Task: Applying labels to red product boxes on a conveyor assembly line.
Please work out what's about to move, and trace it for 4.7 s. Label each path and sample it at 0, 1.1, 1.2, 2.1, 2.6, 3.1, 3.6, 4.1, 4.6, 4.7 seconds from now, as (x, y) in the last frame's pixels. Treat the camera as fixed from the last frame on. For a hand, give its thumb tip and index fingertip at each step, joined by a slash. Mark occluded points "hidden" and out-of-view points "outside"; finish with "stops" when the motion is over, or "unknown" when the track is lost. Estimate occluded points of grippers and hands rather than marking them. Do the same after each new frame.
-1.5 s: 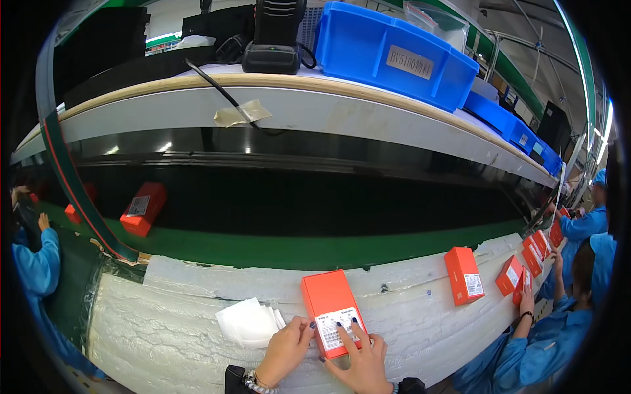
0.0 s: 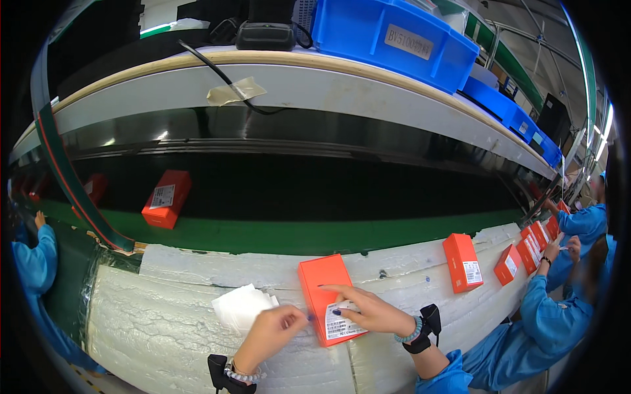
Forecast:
red product box: (331, 297) (331, 297) (331, 297) (331, 297) (327, 297) (339, 297) (478, 251) stops
red product box: (167, 199) (167, 199) (167, 199) (167, 199) (167, 199) (167, 199) (167, 199) (269, 197) (320, 298) (324, 305)
white barcode label: (344, 319) (335, 322) (334, 322) (327, 325) (326, 336) (418, 315) (502, 275) stops
white barcode label: (163, 196) (163, 196) (163, 196) (163, 196) (163, 196) (163, 196) (163, 196) (269, 200) (320, 309) (325, 320)
left hand: (303, 316)/(297, 316) (324, 338)/(317, 339) (324, 338)/(317, 339) (324, 338)/(316, 339) (317, 339)/(314, 340) (306, 330)/(306, 335) (309, 329)/(304, 331) (310, 326)/(310, 327) (290, 302)/(294, 306) (293, 302)/(295, 305)
right hand: (341, 312)/(325, 286) (338, 314)/(318, 298) (338, 314)/(318, 298) (335, 310)/(318, 296) (330, 304)/(322, 282) (329, 313)/(320, 297) (338, 256)/(338, 226) (257, 221)/(278, 209) (315, 333)/(328, 299) (316, 348)/(328, 316)

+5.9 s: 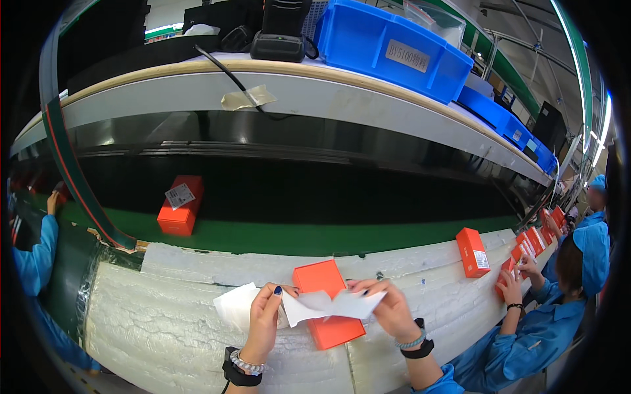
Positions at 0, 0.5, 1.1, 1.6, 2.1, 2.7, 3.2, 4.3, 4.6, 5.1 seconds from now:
red product box: (328, 303) (328, 303) (328, 303) (328, 303) (327, 303) (475, 269) stops
red product box: (180, 205) (180, 205) (180, 205) (180, 205) (180, 205) (180, 205) (266, 204) (332, 304) stops
white barcode label: (355, 304) (338, 323) (336, 324) (334, 324) (414, 306) (479, 278) stops
white barcode label: (179, 196) (179, 196) (179, 196) (179, 196) (179, 196) (179, 196) (264, 201) (344, 322) (331, 329) (366, 314)
left hand: (280, 292)/(290, 295) (312, 345)/(311, 346) (318, 342)/(312, 344) (319, 342)/(311, 344) (263, 294)/(260, 299) (331, 321)/(325, 319) (332, 321)/(326, 318) (313, 308)/(310, 308) (315, 311)/(319, 310) (255, 289)/(259, 294)
right hand: (360, 310)/(354, 289) (336, 313)/(320, 291) (334, 313)/(319, 294) (334, 312)/(319, 294) (309, 321)/(302, 305) (357, 270)/(350, 248) (256, 229)/(275, 211) (345, 332)/(338, 308) (323, 317)/(311, 297) (362, 307)/(359, 295)

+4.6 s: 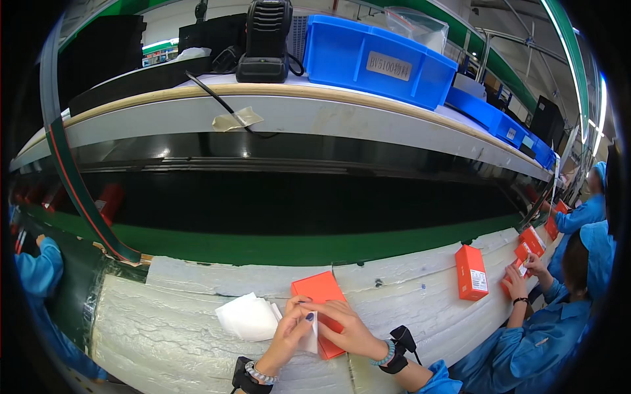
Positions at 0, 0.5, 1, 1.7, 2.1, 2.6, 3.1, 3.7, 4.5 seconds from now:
red product box: (322, 311) (322, 311) (322, 311) (322, 311) (322, 311) (324, 313) (439, 278) (470, 269) (470, 269)
white barcode label: (311, 332) (342, 319) (339, 327) (337, 330) (336, 330) (336, 323) (450, 290) (481, 276) (481, 276)
left hand: (311, 318)/(315, 317) (253, 298)/(257, 302) (298, 322)/(294, 327) (323, 350)/(317, 354) (323, 351)/(317, 353) (319, 364)/(316, 363) (326, 357)/(325, 354) (249, 304)/(250, 296) (229, 316)/(227, 314)
right hand: (320, 325)/(307, 305) (357, 314)/(354, 303) (344, 322)/(325, 303) (341, 322)/(323, 308) (340, 323)/(322, 309) (318, 330)/(316, 310) (414, 286)/(412, 274) (333, 311)/(327, 297) (291, 330)/(283, 321)

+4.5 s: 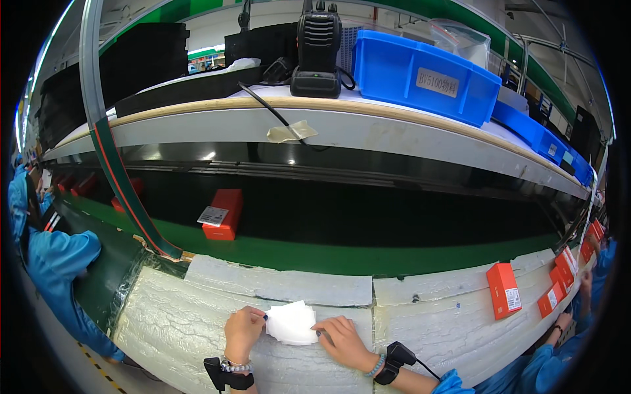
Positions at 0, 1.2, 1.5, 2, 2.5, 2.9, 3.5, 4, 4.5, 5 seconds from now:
red product box: (223, 214) (223, 214) (223, 214) (223, 214) (223, 214) (223, 214) (223, 214) (223, 214) (223, 214) (348, 230)
white barcode label: (213, 216) (213, 216) (213, 216) (213, 216) (213, 216) (213, 216) (213, 216) (213, 216) (213, 216) (350, 232)
stack of white backing papers: (291, 323) (296, 322) (298, 323) (300, 322) (307, 326) (307, 323) (297, 324) stops
left hand: (263, 318)/(260, 316) (268, 323)/(268, 327) (277, 327)/(277, 331) (277, 307)/(277, 301) (299, 314)/(303, 306) (298, 315)/(302, 308) (260, 304)/(261, 304) (278, 319)/(274, 328) (269, 320)/(264, 330) (291, 309)/(299, 316)
right hand: (321, 337)/(316, 328) (335, 323)/(328, 312) (330, 326)/(322, 315) (326, 359)/(319, 345) (315, 368)/(313, 353) (309, 362)/(308, 344) (327, 341)/(325, 337) (322, 328)/(321, 320) (330, 279)/(335, 266) (345, 255)/(360, 232)

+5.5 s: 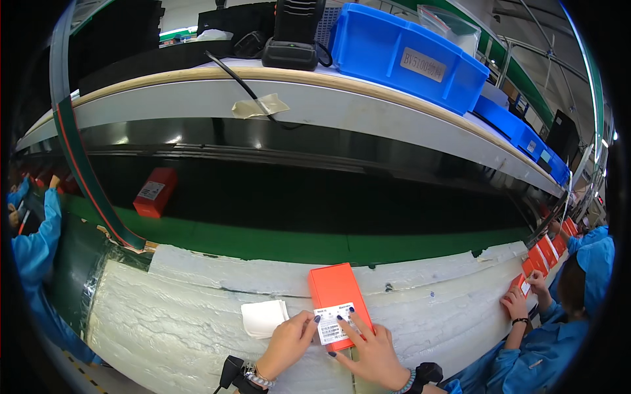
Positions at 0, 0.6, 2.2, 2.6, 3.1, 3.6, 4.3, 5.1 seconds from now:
red product box: (339, 305) (337, 305) (337, 305) (335, 306) (432, 288) (488, 280) stops
white barcode label: (336, 323) (329, 332) (347, 329) (335, 331) (445, 306) (492, 290) stops
left hand: (315, 322)/(313, 322) (299, 319)/(309, 320) (330, 342)/(323, 341) (326, 334)/(319, 335) (314, 320)/(309, 324) (333, 329)/(330, 335) (338, 333)/(336, 325) (337, 329)/(338, 307)
right hand: (338, 354)/(345, 322) (343, 333)/(328, 322) (348, 316)/(336, 300) (337, 320)/(331, 304) (405, 302)/(404, 288) (348, 316)/(344, 299) stops

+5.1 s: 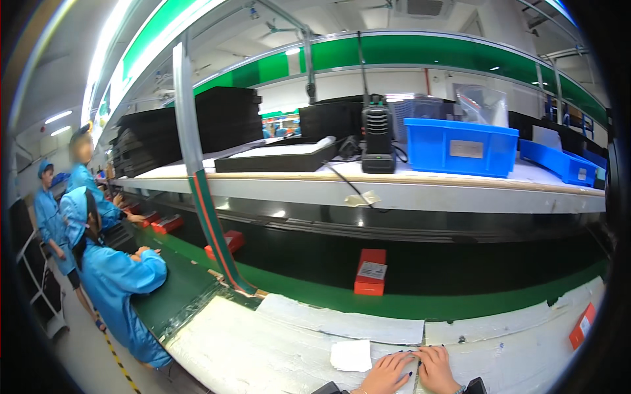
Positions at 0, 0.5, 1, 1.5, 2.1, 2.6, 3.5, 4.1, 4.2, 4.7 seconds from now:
red product box: (371, 272) (371, 272) (371, 272) (371, 272) (371, 272) (419, 258) (424, 328) (424, 336) stops
white barcode label: (372, 270) (372, 270) (372, 270) (372, 270) (372, 270) (416, 245) (420, 299) (405, 292) (403, 292) (403, 304)
left hand: (408, 377)/(413, 357) (420, 362)/(420, 348) (422, 349)/(419, 341) (420, 348)/(422, 344) (420, 346)/(423, 345) (416, 347)/(421, 343) (404, 334)/(403, 342) (405, 331)/(408, 333) (400, 328)/(405, 330) (388, 325)/(394, 333)
right hand: (424, 364)/(418, 352) (425, 362)/(422, 347) (427, 360)/(424, 345) (424, 365)/(423, 347) (424, 313)/(429, 296) (418, 293)/(435, 276) (405, 375)/(425, 347) (411, 344)/(406, 324) (412, 345)/(407, 326) (439, 336)/(441, 318)

